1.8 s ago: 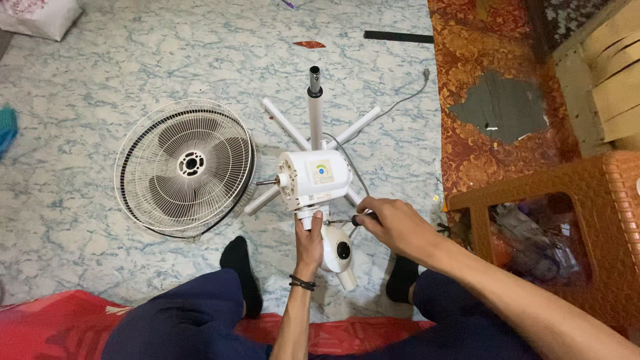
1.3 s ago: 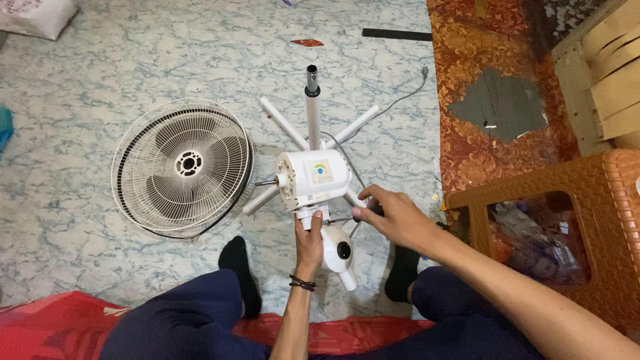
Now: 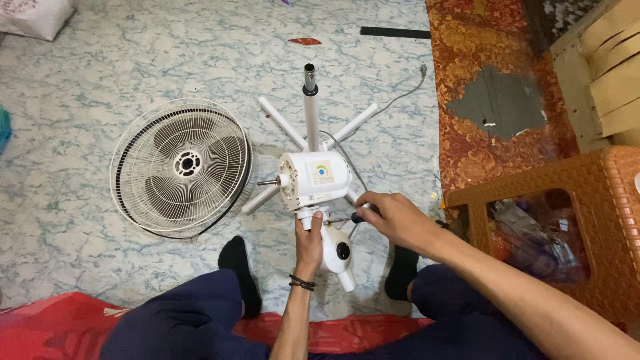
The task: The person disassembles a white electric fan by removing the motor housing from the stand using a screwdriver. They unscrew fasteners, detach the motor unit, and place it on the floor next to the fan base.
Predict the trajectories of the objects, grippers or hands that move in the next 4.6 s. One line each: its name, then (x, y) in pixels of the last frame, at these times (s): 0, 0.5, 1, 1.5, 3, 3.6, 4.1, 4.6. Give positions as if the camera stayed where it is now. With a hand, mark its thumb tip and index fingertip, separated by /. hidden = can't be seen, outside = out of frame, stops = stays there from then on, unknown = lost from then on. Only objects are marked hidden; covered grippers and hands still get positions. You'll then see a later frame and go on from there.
right hand: (356, 212)/(355, 205) (349, 213)/(353, 213) (359, 225)/(356, 213) (357, 222)/(353, 206) (359, 221)/(355, 209) (358, 215)/(361, 214) (359, 219)/(362, 217) (356, 215)/(359, 213)

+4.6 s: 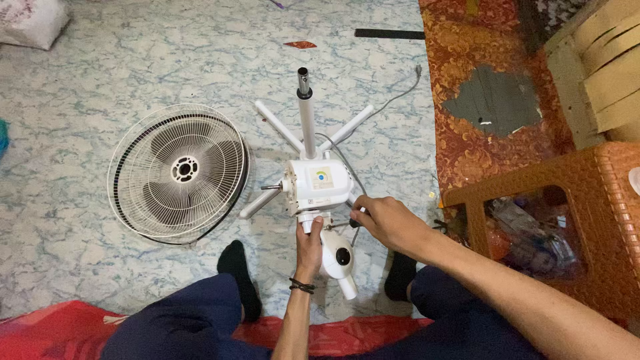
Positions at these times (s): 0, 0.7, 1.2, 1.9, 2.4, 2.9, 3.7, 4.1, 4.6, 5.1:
white fan motor unit: (320, 199) (322, 198) (323, 198) (322, 199) (322, 199) (322, 200) (307, 189) (309, 189) (304, 189) (303, 189)
black-handled screwdriver: (356, 222) (356, 219) (356, 219) (360, 220) (359, 220) (358, 224) (369, 221) stops
left hand: (319, 217)/(318, 213) (320, 218)/(321, 213) (321, 217)/(321, 213) (320, 218)/(319, 212) (320, 218)/(318, 211) (320, 219)/(318, 212) (313, 215)/(305, 200) (318, 215)/(312, 203) (315, 216)/(305, 201) (314, 215)/(302, 202)
right hand: (354, 216)/(357, 213) (358, 226)/(358, 215) (357, 227)/(357, 215) (355, 221)/(357, 208) (356, 223)/(357, 210) (353, 222)/(360, 216) (374, 215)/(372, 214) (378, 210)/(375, 219) (377, 214)/(378, 221) (375, 221)/(376, 220)

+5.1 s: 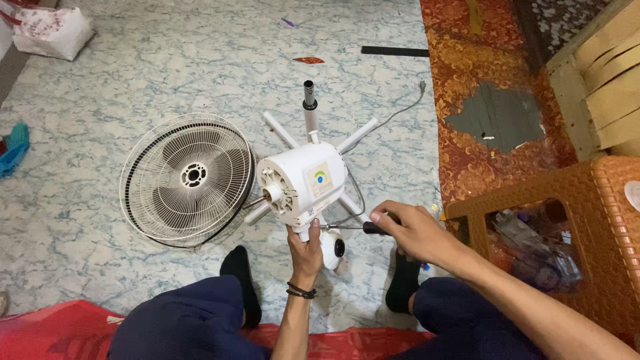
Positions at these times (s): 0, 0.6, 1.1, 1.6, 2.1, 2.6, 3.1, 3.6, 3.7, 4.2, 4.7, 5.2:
right hand: (375, 227)/(376, 226) (378, 219)/(376, 223) (375, 226)/(373, 222) (372, 227)/(371, 224) (378, 227)/(377, 220) (375, 227)/(374, 221) (374, 230)/(372, 217) (375, 230)/(372, 220) (375, 234)/(373, 220) (370, 234)/(367, 216) (370, 234)/(369, 218) (373, 234)/(372, 218)

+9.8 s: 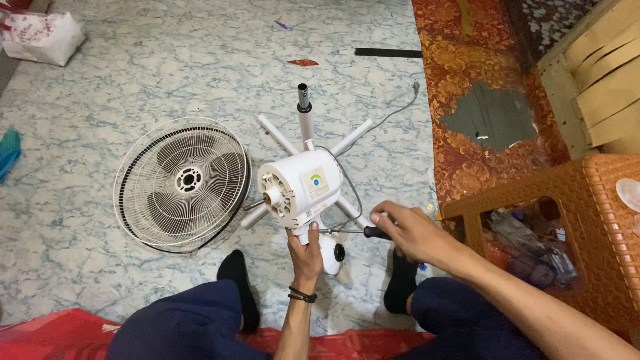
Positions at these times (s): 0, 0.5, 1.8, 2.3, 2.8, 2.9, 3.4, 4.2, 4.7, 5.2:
white fan motor unit: (304, 198) (305, 199) (304, 198) (304, 199) (305, 199) (304, 199) (305, 199) (304, 201) (303, 215) (298, 226)
black-handled screwdriver: (369, 232) (367, 229) (368, 228) (369, 228) (371, 228) (372, 227) (374, 227) (375, 210) (375, 220) (348, 232)
left hand: (314, 224)/(305, 213) (315, 224)/(306, 212) (314, 224)/(304, 211) (315, 224)/(306, 211) (315, 224)/(306, 211) (314, 224)/(306, 213) (313, 224)/(305, 210) (310, 224)/(300, 211) (306, 233)/(300, 223) (298, 240)/(295, 234)
right hand: (374, 224)/(373, 222) (372, 228)/(372, 220) (370, 230)/(369, 219) (367, 233)/(369, 218) (376, 239)/(371, 220) (375, 238)/(370, 219) (377, 240)/(373, 223) (379, 218)/(376, 216) (383, 220)/(384, 224) (349, 228)/(344, 236)

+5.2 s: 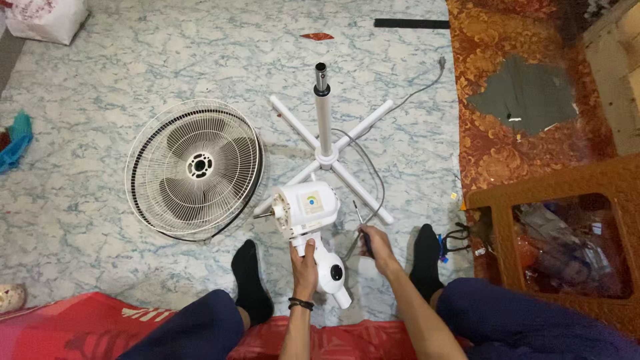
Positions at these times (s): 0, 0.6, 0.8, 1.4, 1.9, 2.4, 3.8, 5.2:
white fan motor unit: (310, 225) (334, 233) (338, 235) (340, 236) (338, 236) (338, 234) (337, 226) (337, 223)
black-handled screwdriver: (363, 229) (362, 237) (366, 240) (370, 241) (370, 240) (366, 239) (358, 232) (357, 234)
left hand: (311, 240)/(308, 233) (328, 247)/(329, 243) (333, 248)/(334, 242) (334, 248)/(335, 246) (332, 246)/(336, 246) (329, 240)/(339, 250) (325, 243)/(334, 239) (318, 226)/(321, 231)
right hand: (365, 226)/(359, 233) (356, 230)/(348, 240) (358, 231)/(353, 241) (358, 232)/(359, 243) (355, 230)/(357, 241) (349, 233)/(350, 239) (337, 245)/(349, 233) (335, 243)/(350, 236)

